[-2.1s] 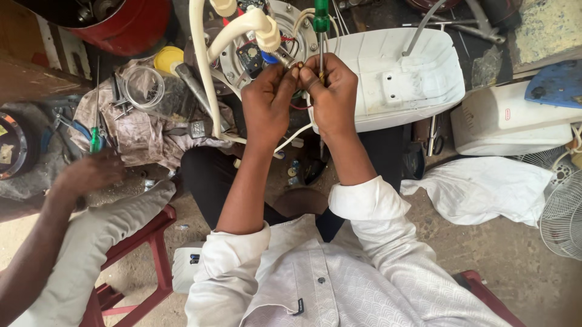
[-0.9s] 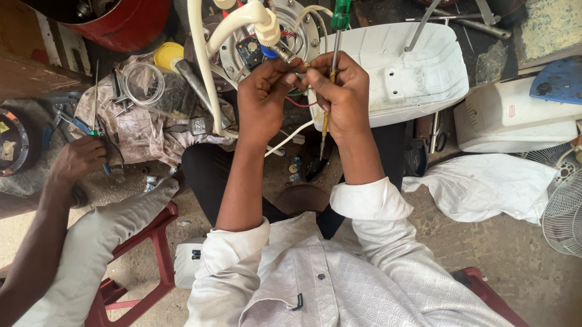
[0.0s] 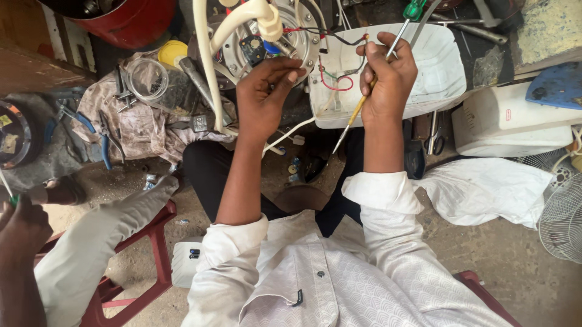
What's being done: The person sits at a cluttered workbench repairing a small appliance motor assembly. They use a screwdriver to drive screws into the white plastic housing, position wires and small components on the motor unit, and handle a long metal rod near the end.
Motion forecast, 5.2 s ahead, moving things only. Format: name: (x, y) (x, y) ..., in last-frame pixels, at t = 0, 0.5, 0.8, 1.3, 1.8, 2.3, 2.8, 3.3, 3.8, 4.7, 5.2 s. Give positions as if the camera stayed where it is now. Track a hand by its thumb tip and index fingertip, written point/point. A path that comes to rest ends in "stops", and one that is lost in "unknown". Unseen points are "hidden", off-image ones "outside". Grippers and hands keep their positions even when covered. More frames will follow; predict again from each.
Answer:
long green-handled screwdriver with yellow sleeve: (376, 78) (366, 129) (352, 139) (335, 144) (328, 139) (326, 131) (328, 121) (340, 102) outside outside outside
bundle of red, black and green wires: (336, 50) outside outside outside outside outside outside outside outside outside outside
left hand: (294, 75)/(296, 62) (291, 80)/(293, 68) (281, 79)/(283, 69) (258, 73)/(253, 61) (252, 28)/outside (253, 9)/outside outside outside outside outside outside
right hand: (371, 45)/(379, 35) (361, 111)/(361, 100) (353, 117)/(352, 132) (339, 126)/(333, 146) (326, 120)/(326, 139) (323, 109)/(321, 130) (324, 99)/(323, 121) (329, 76)/(334, 92) outside outside outside

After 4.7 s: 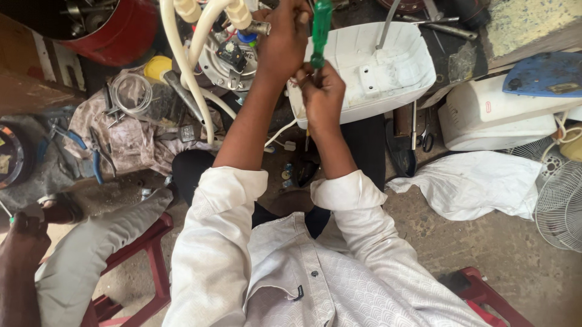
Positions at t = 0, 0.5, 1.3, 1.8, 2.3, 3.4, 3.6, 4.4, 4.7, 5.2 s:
long green-handled screwdriver with yellow sleeve: (315, 82) (327, 74) (329, 67) (329, 56) (331, 52) (350, 36) (349, 35) (339, 38) (337, 45) (341, 47)
bundle of red, black and green wires: (304, 53) (314, 47) (313, 41) (316, 31) (320, 22) (330, 22) (328, 19) (322, 21) stops
left hand: (306, 14)/(305, 9) (310, 29)/(313, 22) (315, 20)/(316, 21) (315, 18)/(316, 12) (315, 11)/(320, 4) (326, 0)/(316, 1) outside outside (316, 1)/outside (317, 7)/(312, 2)
right hand: (299, 70)/(300, 69) (322, 34)/(322, 38) (317, 29)/(322, 33) (329, 10)/(325, 28) (328, 4)/(326, 17) outside/(335, 1) outside/(334, 1) outside/(330, 6) (322, 1)/(322, 5) (321, 8)/(326, 10)

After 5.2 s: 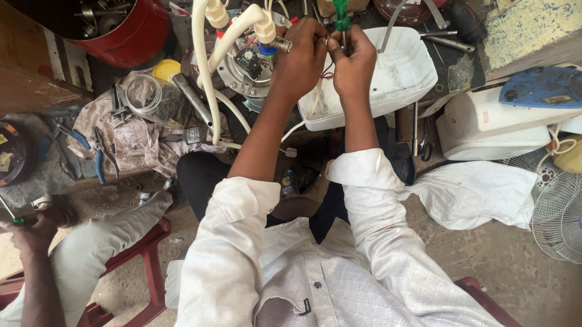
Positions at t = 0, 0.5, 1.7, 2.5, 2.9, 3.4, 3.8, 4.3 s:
long green-handled screwdriver with yellow sleeve: (346, 74) (342, 82) (343, 92) (352, 85) (351, 79) (348, 79) (352, 76) (345, 81)
bundle of red, black and green wires: (328, 58) (325, 63) (325, 71) (327, 71) (326, 71) stops
left hand: (325, 40)/(320, 36) (323, 47)/(321, 37) (321, 59)/(320, 54) (322, 60)/(322, 56) (320, 59)/(320, 56) (318, 59)/(319, 55) stops
right hand: (328, 40)/(332, 42) (329, 46)/(330, 46) (334, 56)/(334, 63) (333, 52)/(334, 60) (332, 52)/(331, 61) (327, 54)/(332, 63) (327, 50)/(333, 57) (328, 51)/(325, 64)

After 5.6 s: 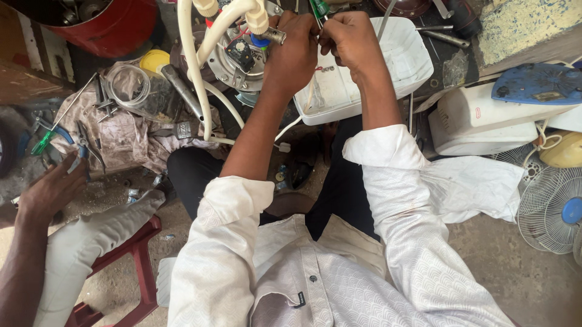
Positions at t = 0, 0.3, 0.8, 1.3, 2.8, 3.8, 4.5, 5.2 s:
long green-handled screwdriver with yellow sleeve: (344, 58) (341, 59) (346, 61) (341, 59) (345, 74) (373, 67) (404, 158) (379, 119)
left hand: (312, 37)/(315, 37) (308, 40)/(312, 38) (314, 40)/(318, 34) (308, 43)/(311, 43) (312, 47)/(316, 46) (308, 33)/(313, 20) (320, 42)/(320, 34) (319, 38)/(317, 29)
right hand: (326, 27)/(324, 41) (320, 32)/(321, 43) (324, 28)/(332, 36) (320, 34)/(329, 42) (327, 40)/(325, 49) (342, 39)/(354, 44) (464, 202)/(462, 193) (411, 189)/(411, 177)

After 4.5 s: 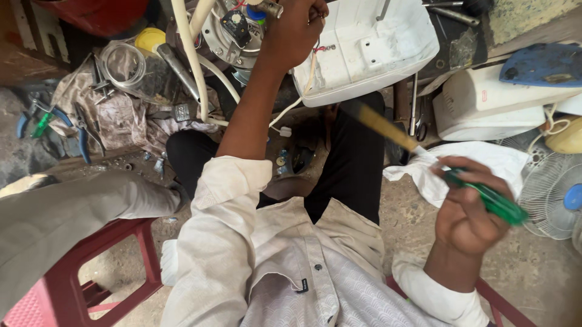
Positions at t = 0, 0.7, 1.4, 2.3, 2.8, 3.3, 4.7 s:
long green-handled screwdriver with yellow sleeve: (407, 143) (382, 101) (376, 101) (376, 97) (378, 90) (370, 95) (366, 105)
left hand: (322, 20)/(322, 11) (322, 16)/(319, 7) (321, 15)/(319, 7) (317, 9)/outside (317, 11)/(319, 2) (320, 11)/(321, 2) (324, 17)/(322, 9)
right hand: (467, 187)/(465, 177) (414, 173)/(414, 162) (398, 174)/(400, 165) (393, 165)/(404, 148) (433, 196)/(416, 141) (397, 182)/(397, 153) (390, 175)/(395, 150)

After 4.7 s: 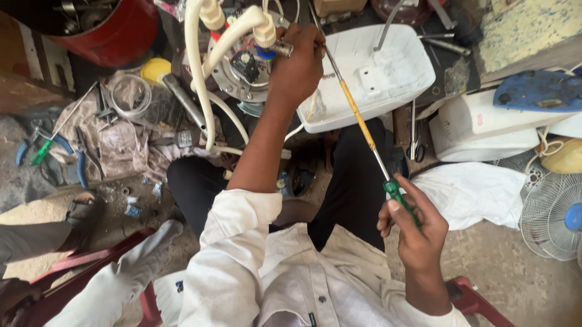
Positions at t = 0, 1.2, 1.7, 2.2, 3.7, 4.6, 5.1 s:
long green-handled screwdriver with yellow sleeve: (366, 133) (371, 134) (372, 135) (366, 133) outside (357, 19) (351, 16)
left hand: (322, 50)/(320, 43) (316, 52)/(317, 47) (312, 59)/(316, 51) (309, 57)/(314, 48) (321, 51)/(320, 44) (315, 56)/(318, 46) (313, 52)/(316, 48)
right hand: (393, 202)/(396, 177) (412, 198)/(401, 172) (416, 192)/(408, 176) (398, 196)/(398, 175) (323, 49)/(323, 57) (328, 55)/(326, 58) (321, 63)/(321, 58)

